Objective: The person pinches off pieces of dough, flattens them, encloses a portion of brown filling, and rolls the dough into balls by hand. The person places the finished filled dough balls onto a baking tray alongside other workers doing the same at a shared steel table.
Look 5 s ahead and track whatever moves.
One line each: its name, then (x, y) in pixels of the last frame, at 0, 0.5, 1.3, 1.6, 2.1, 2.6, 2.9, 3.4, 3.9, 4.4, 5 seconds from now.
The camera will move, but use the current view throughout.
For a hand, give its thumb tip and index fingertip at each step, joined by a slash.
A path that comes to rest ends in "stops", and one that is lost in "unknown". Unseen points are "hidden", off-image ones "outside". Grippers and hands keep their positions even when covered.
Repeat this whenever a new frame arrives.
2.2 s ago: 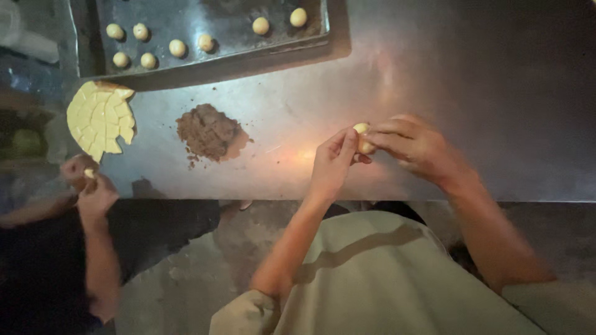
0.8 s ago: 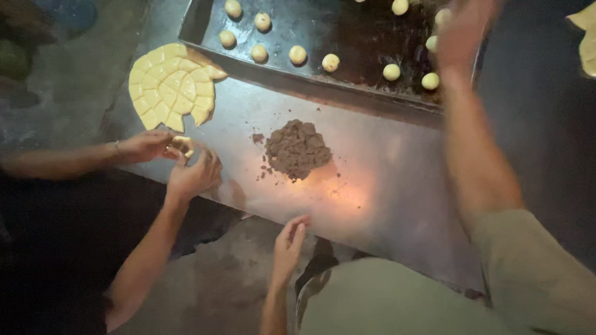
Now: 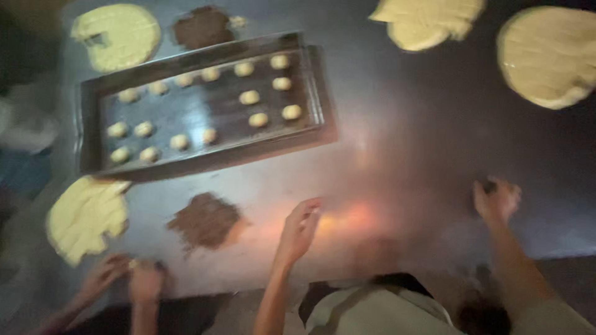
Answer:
large scored dough sheet: (549, 56) (551, 67) (539, 66) (539, 66) (523, 77) (508, 86) (542, 92) outside (426, 146) stops
left hand: (317, 214)/(320, 206) (316, 252)/(315, 245) (439, 196)/(438, 192) (481, 91)/(478, 79) (533, 44)/(494, 24) (526, 65)/(528, 46) (540, 75)/(550, 57) outside (443, 83)/(413, 34) (323, 288)/(324, 276) (357, 288)/(353, 276)
right hand: (474, 181)/(490, 173) (561, 98)/(567, 107) (520, 174)/(524, 164) outside (578, 55)/outside (557, 77)/(561, 67) outside/(595, 86) outside outside (469, 237)/(480, 209) (453, 124)/(478, 123)

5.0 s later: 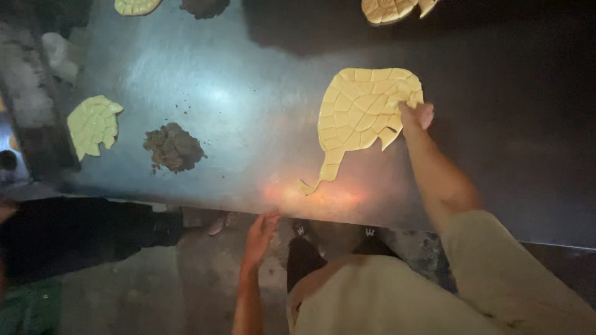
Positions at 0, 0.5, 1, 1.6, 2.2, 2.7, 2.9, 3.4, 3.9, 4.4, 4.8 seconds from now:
flattened dough piece: (411, 100) (441, 182) (409, 194) (293, 206) (210, 215) (195, 197) (208, 188) (229, 189) (282, 202) (257, 197) (208, 223)
curved dough scrap: hidden hidden hidden (308, 188) (283, 184) (278, 143) stops
small dough chunk: hidden hidden hidden (313, 147) (308, 160) stops
left hand: (274, 219)/(278, 213) (293, 222)/(296, 217) (397, 187)/(396, 178) (273, 234)/(277, 233) (244, 210)/(251, 207) (247, 202)/(249, 185) (258, 190)/(264, 178) (230, 228)/(230, 221) (228, 250)/(232, 244) (251, 192)/(261, 189) (198, 219)/(201, 215)
right hand: (396, 93)/(423, 96) (431, 193)/(432, 175) (404, 204)/(399, 180) (318, 173)/(323, 144) (295, 183)/(294, 177) (301, 178)/(308, 172) (294, 196)/(293, 186) (206, 161)/(195, 136) (283, 194)/(272, 184) (234, 166)/(236, 161) (190, 148)/(196, 137)

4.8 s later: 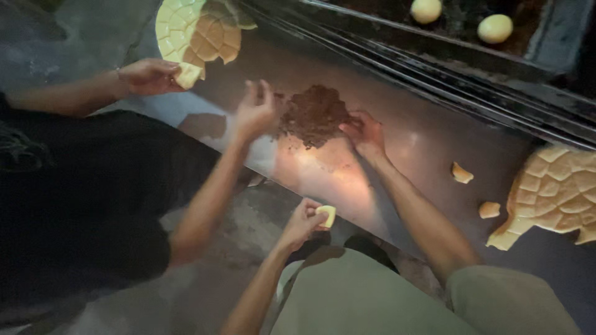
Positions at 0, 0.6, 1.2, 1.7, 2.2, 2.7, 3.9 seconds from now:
flattened dough piece: (325, 216) (325, 189) (309, 203) (380, 185) (436, 199) (420, 197) (417, 204)
pinch of brown filling: (348, 125) (363, 131) (370, 165) (382, 194) hidden hidden hidden
left hand: (325, 213)/(322, 206) (321, 179)/(329, 180) (310, 175)/(311, 195) (377, 184)/(383, 177) (432, 205)/(433, 185) (422, 199)/(422, 188) (427, 206)/(431, 201)
right hand: (341, 125)/(350, 113) (363, 131)/(366, 124) (373, 168)/(365, 165) (387, 197)/(384, 186) (445, 206)/(441, 196) (427, 218)/(421, 201) (426, 212)/(424, 206)

